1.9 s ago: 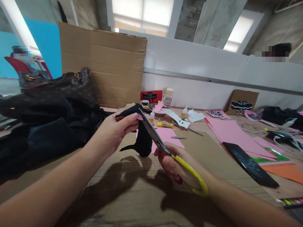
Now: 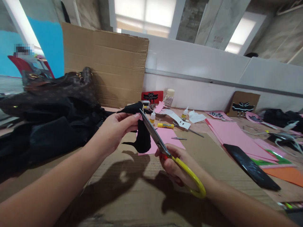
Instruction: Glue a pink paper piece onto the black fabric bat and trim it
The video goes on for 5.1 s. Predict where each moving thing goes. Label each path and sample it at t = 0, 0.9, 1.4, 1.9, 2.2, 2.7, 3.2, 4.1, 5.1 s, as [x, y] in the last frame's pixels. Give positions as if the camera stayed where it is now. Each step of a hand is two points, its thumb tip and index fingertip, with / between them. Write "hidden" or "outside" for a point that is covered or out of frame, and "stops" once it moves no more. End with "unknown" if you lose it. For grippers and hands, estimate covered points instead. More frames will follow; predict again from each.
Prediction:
large black fabric scrap: [142, 131] [143, 141] [142, 139] [140, 139] [138, 139] [136, 136] [134, 139] [134, 145] [137, 148]
left hand: [147, 115]/[142, 116] [148, 121]/[143, 121] [147, 121]/[143, 121] [143, 116]/[142, 116] [140, 118]/[137, 118] [144, 122]/[135, 125] [146, 123]/[138, 128] [145, 124]/[136, 128] [146, 130]/[140, 133]

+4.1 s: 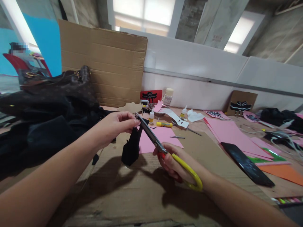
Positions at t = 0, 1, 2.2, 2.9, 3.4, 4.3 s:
scissors with yellow and red handles: [162, 149] [162, 149] [177, 131] [182, 132] [185, 134] [188, 138]
large black fabric scrap: [133, 144] [136, 147] [135, 141] [129, 123] [118, 132] [118, 132]
small black fabric cutout: hidden hidden [155, 128] [155, 128] [158, 130] [169, 141]
left hand: [143, 123]/[134, 126] [145, 128]/[138, 132] [133, 132]/[129, 131] [126, 124]/[120, 127] [166, 134]/[158, 136] [176, 145]/[170, 148]
right hand: [161, 155]/[156, 158] [156, 157]/[156, 157] [169, 132]/[173, 140] [179, 132]/[171, 135] [172, 139]/[175, 134] [171, 142]/[175, 134]

